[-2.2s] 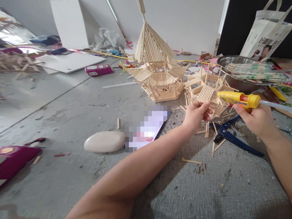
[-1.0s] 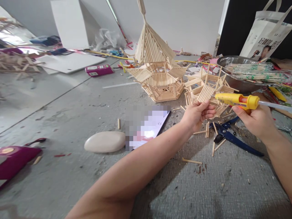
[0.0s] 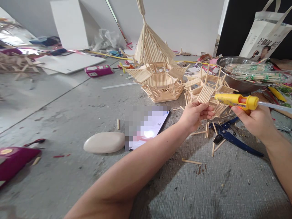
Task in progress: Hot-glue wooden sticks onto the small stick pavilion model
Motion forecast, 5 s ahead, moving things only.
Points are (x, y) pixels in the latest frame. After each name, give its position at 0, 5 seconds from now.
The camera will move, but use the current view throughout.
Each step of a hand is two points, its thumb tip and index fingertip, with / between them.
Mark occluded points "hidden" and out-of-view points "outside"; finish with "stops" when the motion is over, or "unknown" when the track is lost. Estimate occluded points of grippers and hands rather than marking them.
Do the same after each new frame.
yellow hot glue gun: (236, 100) (253, 94)
short wooden stick: (192, 162) (211, 99)
right hand: (233, 109)/(235, 113) (248, 103)/(246, 109)

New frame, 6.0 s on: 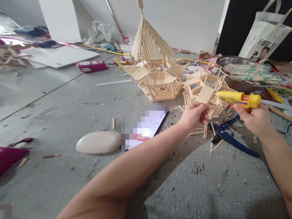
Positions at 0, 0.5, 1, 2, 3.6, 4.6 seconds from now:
yellow hot glue gun: (238, 99) (237, 99) (241, 98) (238, 99) hidden (267, 115)
left hand: (208, 104)/(208, 111) (209, 105)/(206, 110) (207, 105)/(209, 111) (210, 105)/(207, 112) (204, 104)/(201, 107) (204, 111)/(204, 113)

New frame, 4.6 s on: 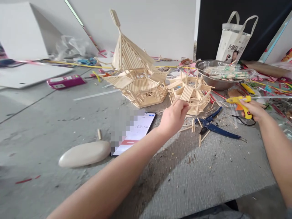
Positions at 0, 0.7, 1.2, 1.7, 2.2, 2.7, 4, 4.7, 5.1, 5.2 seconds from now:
blue cutting pliers: (213, 127) (213, 127) (213, 127) (212, 126) (210, 118) (208, 111) (245, 92) (234, 100) stops
short wooden stick: hidden (194, 118) (193, 119) (190, 117) (186, 116) (190, 115) hidden (225, 159) (206, 137) (201, 132)
short wooden stick: (205, 136) (205, 136) (205, 136) (205, 136) (205, 136) (205, 136) (205, 136) (205, 136) (185, 121) hidden
short wooden stick: (200, 140) (200, 140) (200, 140) (200, 140) (200, 140) (200, 140) (200, 140) (214, 137) hidden hidden
left hand: (187, 107)/(187, 109) (193, 122)/(191, 126) (192, 124)/(191, 124) (190, 121)/(189, 124) (187, 121)/(188, 121) (195, 120)/(195, 122) (181, 118)/(181, 121) (218, 159)/(217, 159) (201, 140)/(201, 137) (196, 136)/(196, 136)
right hand: (238, 101)/(238, 103) (242, 103)/(240, 106) (241, 105)/(246, 110) (220, 131)/(224, 128) (219, 124)/(219, 123) (215, 124)/(218, 123) (249, 104)/(242, 103) (240, 106)/(232, 103) (237, 113)/(229, 104) (236, 114)/(228, 105)

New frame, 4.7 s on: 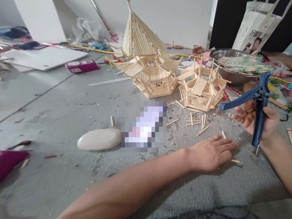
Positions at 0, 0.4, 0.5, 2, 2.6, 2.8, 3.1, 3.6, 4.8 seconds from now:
blue cutting pliers: (259, 99) (257, 99) (256, 100) (230, 120) (222, 123) stops
short wooden stick: (235, 161) (215, 135) (211, 130) (208, 119) (212, 123) stops
short wooden stick: (203, 130) (196, 117) hidden hidden hidden hidden hidden hidden hidden
left hand: (228, 160)/(226, 159) (210, 137)/(210, 134) (205, 132)/(204, 132) (204, 123)/(205, 126) (206, 126)/(206, 129) (206, 126)/(205, 130) (207, 127)/(206, 130) (207, 127)/(205, 132) (202, 129)/(210, 130)
right hand: (262, 107)/(253, 102) (257, 114)/(249, 103) (256, 115)/(247, 104) (228, 128)/(227, 118) (226, 131)/(222, 121) stops

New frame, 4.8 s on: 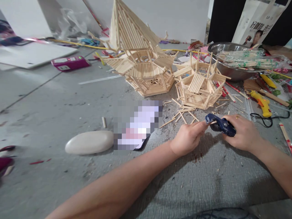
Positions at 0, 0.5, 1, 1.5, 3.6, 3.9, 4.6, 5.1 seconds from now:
yellow hot glue gun: (261, 102) (261, 102) (261, 102) (261, 102) (266, 93) (287, 87) (229, 47) (210, 51)
short wooden stick: (212, 123) (212, 123) (212, 123) (210, 124) (203, 91) (202, 88) (201, 88) (200, 91)
left hand: (201, 130)/(209, 130) (200, 130)/(210, 128) (204, 130)/(212, 128) (205, 129)/(212, 127) (204, 96)/(203, 104) (201, 92)/(201, 101) (200, 90)/(201, 99) (201, 89)/(201, 98)
right hand: (225, 130)/(221, 121) (225, 130)/(222, 122) (225, 132)/(224, 125) (226, 131)/(225, 128) (266, 100)/(266, 98) (291, 83)/(271, 84) (219, 65)/(219, 65) (203, 63)/(203, 63)

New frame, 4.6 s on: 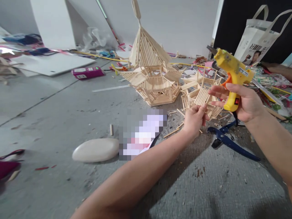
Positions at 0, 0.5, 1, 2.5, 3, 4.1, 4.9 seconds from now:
yellow hot glue gun: (234, 73) (217, 75) (214, 75) (248, 75) (258, 99) (251, 105) (250, 104)
short wooden stick: (207, 102) (206, 104) (206, 106) (209, 108) stops
left hand: (206, 103)/(206, 111) (206, 102)/(206, 111) (208, 107)/(203, 114) (209, 111)/(207, 118) (205, 114)/(205, 121) stops
right hand: (225, 85)/(225, 85) (210, 82)/(210, 81) (208, 83)/(207, 84) (238, 84)/(233, 83) (249, 111)/(245, 108) (248, 112)/(245, 118) (246, 113)/(245, 121)

